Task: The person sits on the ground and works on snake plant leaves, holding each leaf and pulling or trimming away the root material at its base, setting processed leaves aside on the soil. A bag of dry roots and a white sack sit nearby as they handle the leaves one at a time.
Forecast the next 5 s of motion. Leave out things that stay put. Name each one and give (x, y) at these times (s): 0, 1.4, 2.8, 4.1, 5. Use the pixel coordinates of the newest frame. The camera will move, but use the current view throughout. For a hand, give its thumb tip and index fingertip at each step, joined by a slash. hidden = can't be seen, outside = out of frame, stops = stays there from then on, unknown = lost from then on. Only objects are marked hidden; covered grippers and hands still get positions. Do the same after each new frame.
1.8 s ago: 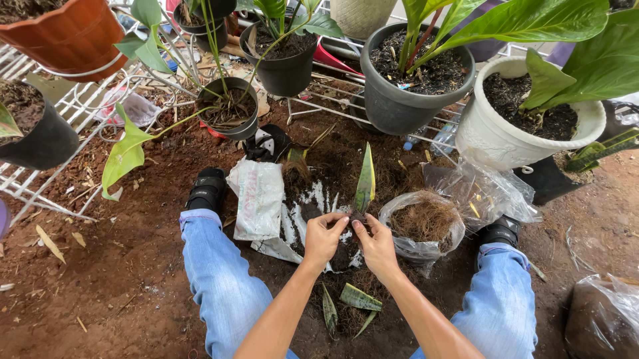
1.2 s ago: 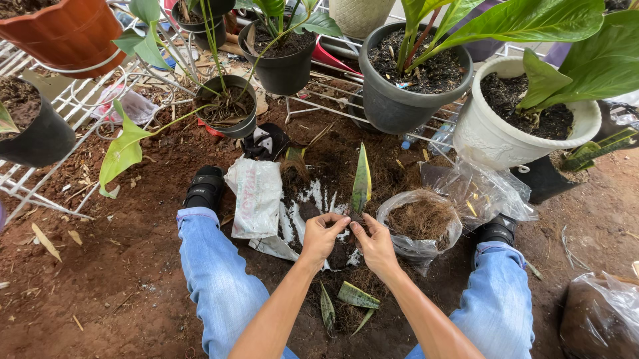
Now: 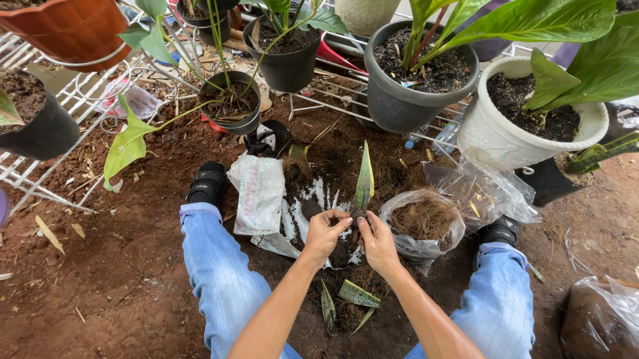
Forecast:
yellow-edged snake plant leaf cutting: (364, 182) (350, 184) (348, 185) (351, 187) (357, 191)
right hand: (359, 220)/(354, 219) (355, 222)/(351, 215) (355, 224)/(356, 218) (354, 227)/(355, 233) (350, 233)/(358, 242)

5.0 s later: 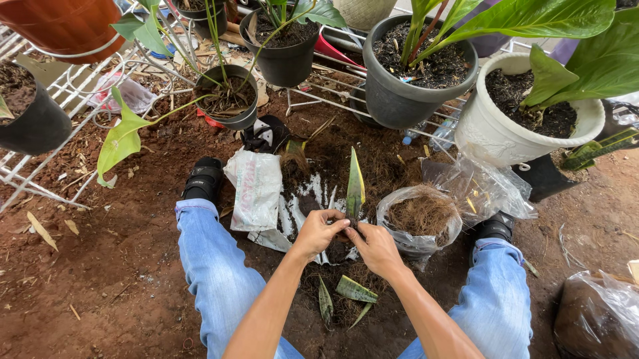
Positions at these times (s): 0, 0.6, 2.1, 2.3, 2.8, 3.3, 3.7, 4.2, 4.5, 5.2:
yellow-edged snake plant leaf cutting: (354, 187) (358, 182) (353, 172) (350, 172) (354, 171) (358, 181) (333, 184) (318, 194) (309, 200) (310, 192)
left hand: (348, 220)/(349, 223) (349, 218)/(351, 220) (346, 207)/(349, 207) (345, 205)/(348, 207) (347, 207)/(346, 210) (346, 215)/(345, 217) (333, 213)/(334, 212) (317, 224)/(319, 220) (309, 228)/(312, 225) (311, 221)/(315, 218)
right hand: (347, 229)/(356, 238) (355, 221)/(353, 230) (358, 210)/(354, 220) (357, 214)/(355, 224) (357, 216)/(351, 226) (353, 219)/(352, 211) (356, 217)/(354, 210) (332, 272)/(330, 247) (333, 266)/(335, 238) (339, 262)/(347, 242)

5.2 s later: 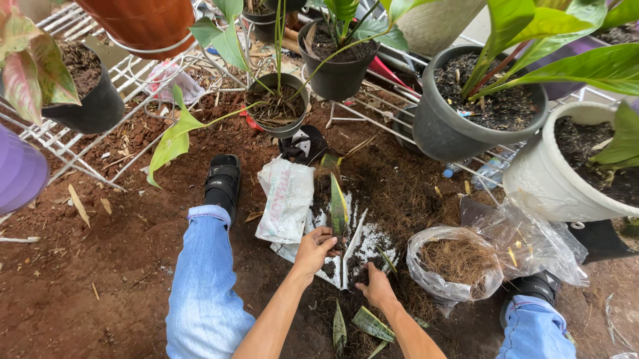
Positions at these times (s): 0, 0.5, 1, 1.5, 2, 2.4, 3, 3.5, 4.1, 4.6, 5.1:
yellow-edged snake plant leaf cutting: (338, 209) (345, 197) (366, 188) (358, 202) (362, 206) (360, 203) (363, 197) (381, 203) (389, 218) (379, 214) (377, 217)
dark clump of damp soil: (362, 275) (371, 260) (396, 245) (393, 262) (390, 264) (384, 260) (383, 251) (378, 250) stops
left hand: (335, 239)/(338, 236) (344, 227)/(346, 223) (360, 221)/(363, 216) (355, 232)/(357, 230) (357, 238)/(364, 234) (351, 234)/(359, 234) (352, 222)/(364, 230) (360, 220)/(370, 236) (367, 225)/(376, 239) (352, 218)/(364, 235) (357, 224)/(372, 242)
right hand: (355, 285)/(365, 265) (363, 256)/(377, 257) (391, 240)/(397, 236) (385, 264)/(393, 256) (384, 266)/(388, 257) (378, 257)/(380, 256) (374, 252)/(378, 248) (371, 255)/(373, 247) (368, 256)/(377, 247) (364, 266)/(367, 245) (371, 253)/(374, 249)

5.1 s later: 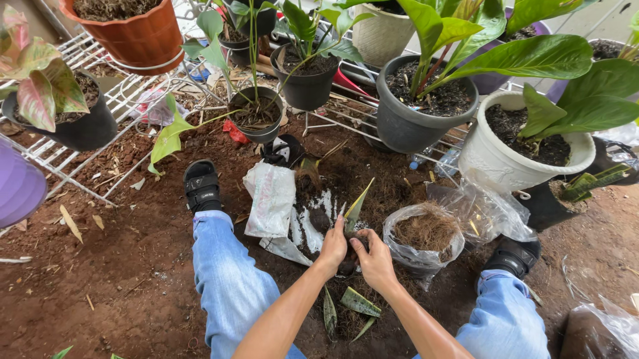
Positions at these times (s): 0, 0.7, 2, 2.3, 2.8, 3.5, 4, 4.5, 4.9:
yellow-edged snake plant leaf cutting: (355, 209) (361, 204) (336, 202) (340, 202) (342, 208) (339, 207) (343, 211) (357, 219) (344, 213)
dark clump of damp soil: (356, 242) (358, 244) (343, 240) (342, 236) (343, 242) (349, 242) (347, 244) (358, 254) (355, 247)
left hand: (338, 218)/(354, 235) (346, 215)/(356, 232) (341, 219)/(344, 234) (331, 214)/(342, 237) (329, 215)/(342, 238) (347, 224)/(347, 239) (340, 224)/(350, 240) (349, 231)/(360, 248) (336, 223)/(356, 242)
right hand: (352, 240)/(355, 237) (354, 251)/(359, 235) (352, 247)/(358, 249) (353, 248)/(359, 247) (351, 250)/(355, 244) (351, 251)/(354, 244) (349, 258)/(352, 246) (349, 260)/(357, 249) (358, 253)/(356, 238)

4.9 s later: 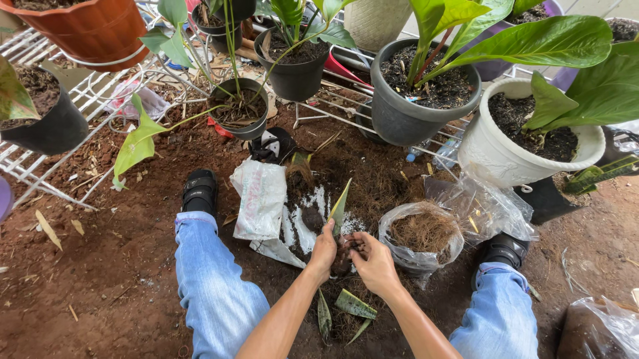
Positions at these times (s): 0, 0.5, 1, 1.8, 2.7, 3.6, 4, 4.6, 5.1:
yellow-edged snake plant leaf cutting: (338, 209) (348, 213) (356, 217) (361, 219) (366, 221) (357, 218) (363, 218) (366, 220) (360, 219)
left hand: (330, 220)/(351, 238) (336, 223)/(353, 233) (336, 224)/(354, 232) (333, 222)/(336, 218) (335, 224)/(351, 244) (330, 226)/(332, 221) (336, 224)/(339, 220) (332, 225)/(336, 223) (333, 227)/(341, 226)
right hand: (353, 252)/(351, 236) (346, 256)/(347, 244) (345, 255)/(361, 231) (350, 244)/(352, 238) (349, 245)/(341, 250) (347, 249)/(339, 244) (349, 245)/(341, 243) (348, 247)/(341, 249) (345, 249)/(340, 244)

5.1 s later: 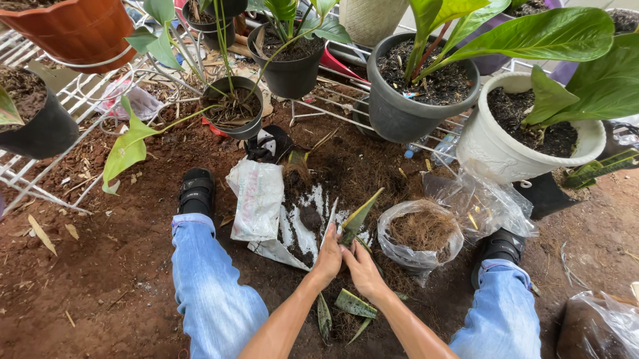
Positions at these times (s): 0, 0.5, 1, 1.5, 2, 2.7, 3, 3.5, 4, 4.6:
yellow-edged snake plant leaf cutting: (358, 217) (362, 217) (363, 213) (366, 209) (368, 213) (359, 215) (358, 213) (339, 206) (333, 200) (336, 191)
dark clump of damp soil: (345, 246) (350, 246) hidden hidden hidden (350, 249) (352, 248) (341, 241) (334, 241) (341, 231)
left hand: (332, 225)/(340, 224) (336, 225)/(339, 223) (348, 219)/(355, 240) (353, 219)/(359, 238) (357, 224)/(358, 245) (346, 225)/(356, 241) (345, 224)/(358, 238) (331, 217)/(340, 240) (324, 218)/(337, 226) (340, 217)/(343, 217)
right hand: (344, 248)/(339, 242) (348, 251)/(353, 239) (346, 245)/(346, 237) (345, 242)/(345, 234) (348, 246)/(351, 237) (345, 255)/(353, 234) (345, 254)/(353, 235) (345, 251)/(349, 230) (350, 247)/(352, 227) (350, 240)/(357, 219)

